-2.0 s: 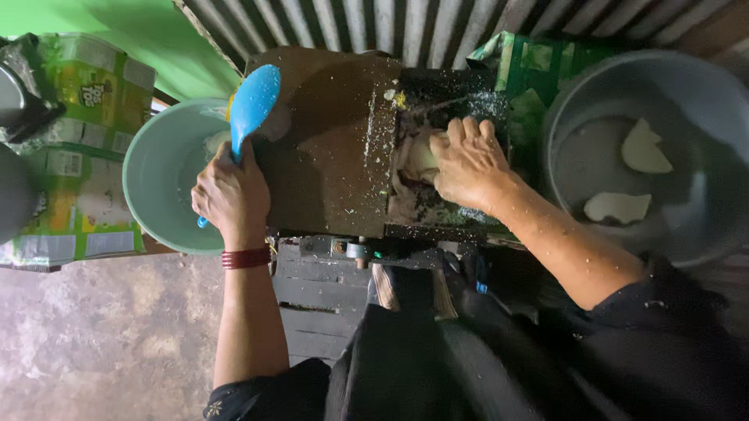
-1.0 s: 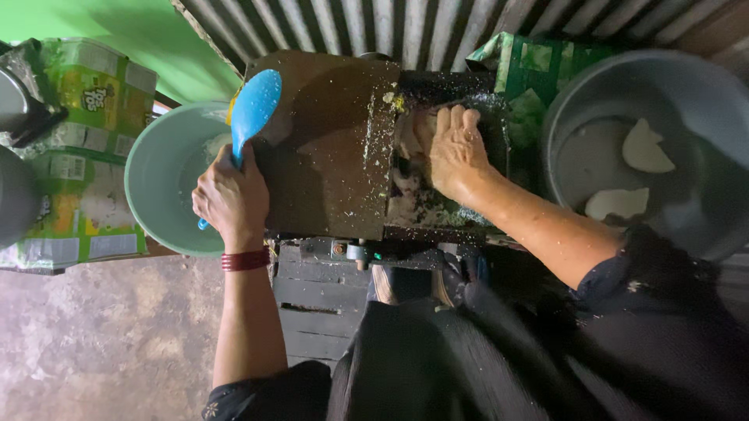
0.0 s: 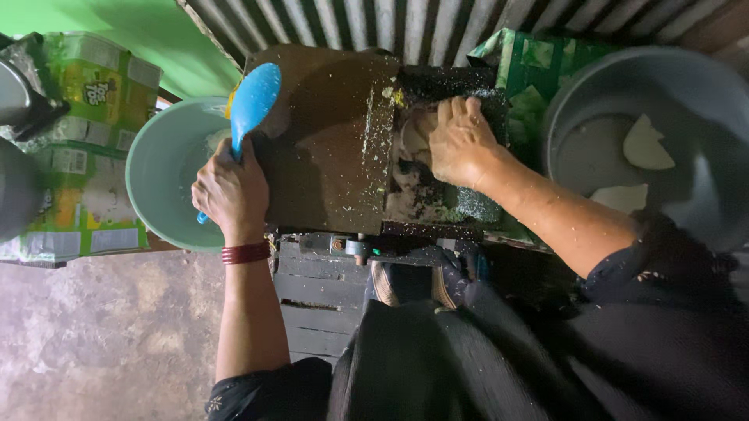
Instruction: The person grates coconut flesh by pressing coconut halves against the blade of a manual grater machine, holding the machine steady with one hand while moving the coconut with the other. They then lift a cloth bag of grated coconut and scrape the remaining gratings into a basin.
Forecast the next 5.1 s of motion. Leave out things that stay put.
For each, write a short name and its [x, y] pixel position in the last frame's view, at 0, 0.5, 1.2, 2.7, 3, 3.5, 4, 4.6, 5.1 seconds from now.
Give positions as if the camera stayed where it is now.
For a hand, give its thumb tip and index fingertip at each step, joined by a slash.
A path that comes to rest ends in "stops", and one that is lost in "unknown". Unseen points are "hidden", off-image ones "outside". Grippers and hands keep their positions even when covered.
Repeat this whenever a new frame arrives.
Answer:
white coconut chunk: [424, 129] [424, 138] [422, 187] [415, 171] hidden hidden hidden hidden hidden
right hand: [449, 154]/[456, 143] [446, 166]/[456, 152] [444, 202]/[445, 173] [443, 185]/[454, 170] [445, 185]/[446, 175] [435, 182]/[440, 179] [427, 179]/[428, 181] [429, 183]/[428, 180] [412, 192]/[414, 191]

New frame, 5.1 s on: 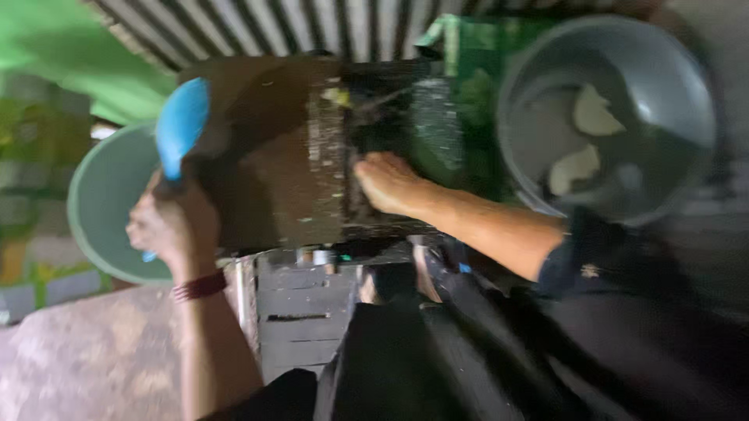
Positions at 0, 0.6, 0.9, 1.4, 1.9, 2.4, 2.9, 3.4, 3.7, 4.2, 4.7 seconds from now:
blue plastic spoon: [174, 143] [152, 158] [160, 139] [177, 135] [192, 131] [198, 132] [194, 135] [191, 133] [192, 136] [194, 139] [168, 157]
wedge-shaped coconut piece: [594, 113] [565, 101] [526, 78] hidden hidden hidden hidden hidden hidden hidden hidden
left hand: [187, 163]/[177, 175] [163, 178]/[159, 192] [171, 158]/[164, 173] [185, 153]/[177, 164] [197, 156]/[191, 170] [200, 159]/[195, 169] [198, 161]/[195, 177] [196, 158]/[190, 173] [197, 162]/[191, 176] [197, 166]/[191, 179] [176, 179]/[175, 198]
right hand: [374, 185]/[375, 183] [569, 118]/[567, 106] [554, 85]/[548, 53] [392, 149]/[387, 142] [391, 159]/[393, 160] [407, 164]/[407, 160] [393, 168]/[388, 155] [395, 165]/[399, 166] [392, 166]/[396, 168] [385, 171]/[392, 173] [472, 125]/[477, 124]

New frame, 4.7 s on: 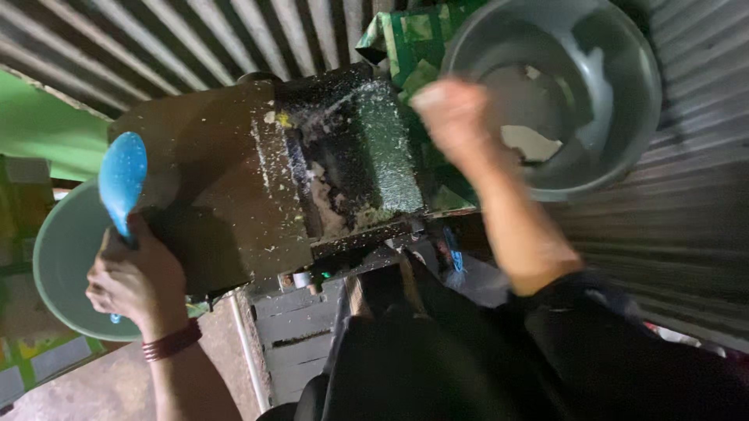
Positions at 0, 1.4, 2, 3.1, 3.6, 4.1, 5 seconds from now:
blue plastic spoon: [119, 202] [128, 173] [131, 176] [131, 176] [135, 176] [132, 175] [106, 193]
left hand: [133, 223]/[136, 243] [139, 197]/[138, 212] [141, 200]/[142, 216] [141, 198]/[140, 216] [145, 200]/[143, 216] [141, 201]/[138, 214] [120, 211]/[116, 224]
right hand: [421, 112]/[426, 111] [359, 155]/[354, 136] [360, 151]/[364, 146] [356, 166]/[356, 164] [355, 164]/[357, 165] [344, 174]/[347, 175] [502, 93]/[510, 81]

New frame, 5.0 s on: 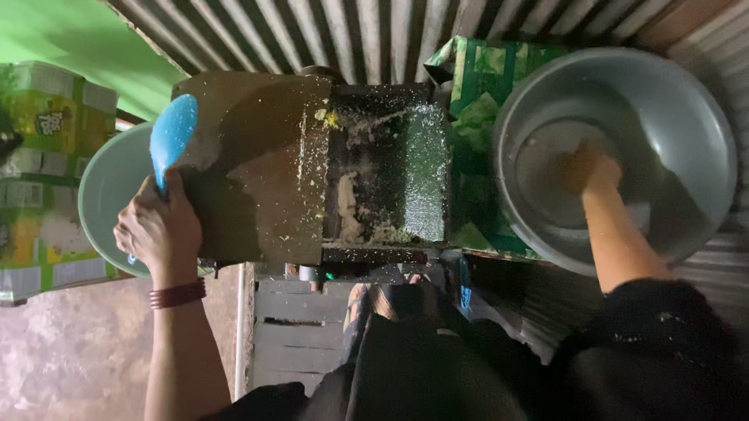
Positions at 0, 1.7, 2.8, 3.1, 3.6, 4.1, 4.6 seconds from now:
blue plastic spoon: [165, 153] [185, 196] [175, 342] outside [270, 413] [266, 379] [262, 344]
left hand: [172, 172]/[165, 182] [246, 173]/[242, 165] [147, 373]/[193, 355] [177, 376]/[224, 328] [202, 246]/[219, 221] [223, 237]/[237, 218] [263, 187]/[277, 156]
right hand: [566, 154]/[578, 145] [374, 376]/[384, 361] [127, 354]/[185, 332] outside outside outside [243, 342]/[262, 327]

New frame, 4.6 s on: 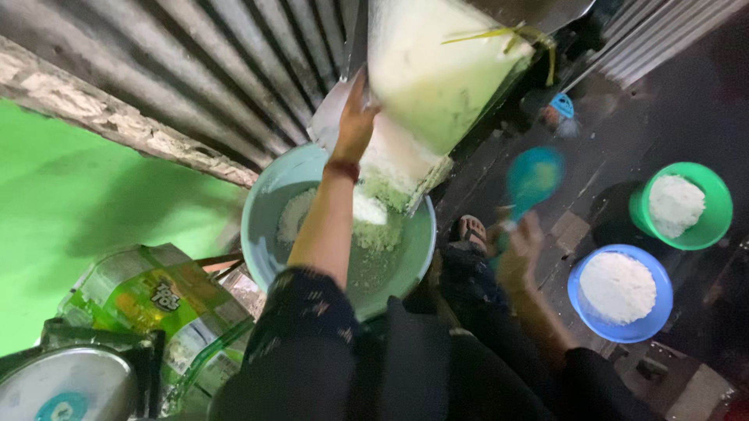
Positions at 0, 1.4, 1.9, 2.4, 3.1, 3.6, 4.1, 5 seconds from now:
blue plastic spoon: [522, 201] hidden [458, 130] [438, 70] [394, 60] hidden hidden hidden
translucent plastic sheet: [431, 82] [413, 95] [400, 108] [399, 109] [394, 103] [398, 107] [378, 121] [393, 107]
left hand: [383, 95]/[369, 58] [345, 146]/[338, 145] [331, 158]/[323, 134] [324, 161]/[320, 148] [318, 157]/[316, 149] [318, 155]/[313, 149] [310, 157]/[306, 154] [322, 159]/[317, 157]
right hand: [510, 215]/[499, 204] [431, 229]/[428, 214] [463, 152]/[450, 152] [432, 134]/[426, 137] [401, 122]/[398, 129] [424, 187]/[420, 190] [379, 201]/[382, 193] [389, 111]/[396, 109]

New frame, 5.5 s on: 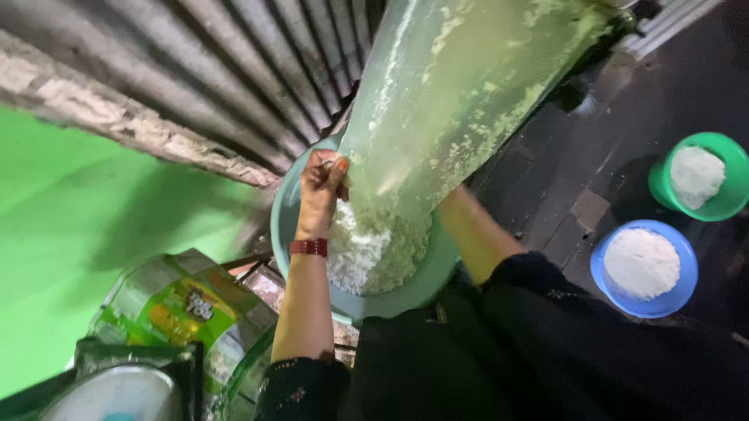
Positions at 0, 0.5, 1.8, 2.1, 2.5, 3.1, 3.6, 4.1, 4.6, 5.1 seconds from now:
blue plastic spoon: hidden hidden [410, 159] [396, 178] [437, 173] [438, 179] [380, 134] [49, 127] [77, 185] [128, 174]
green plastic basin: [367, 232] [367, 232] [367, 232] [367, 232] [337, 210] [320, 230] [139, 315] outside outside outside
translucent plastic sheet: [459, 99] [446, 82] [355, 125] [355, 125] [355, 125] [355, 125] hidden hidden hidden hidden
left hand: [347, 155]/[342, 154] [350, 145]/[346, 140] outside outside [253, 313]/[202, 321] [262, 241]/[245, 230] [81, 377]/[43, 378] outside outside outside
right hand: [393, 144]/[400, 141] [396, 113]/[405, 115] [419, 200]/[428, 204] [413, 206]/[416, 201] [444, 185]/[446, 166] [433, 203]/[436, 189] [362, 178]/[354, 170] [50, 193]/[45, 153] [37, 270]/[27, 240] [9, 286]/outside

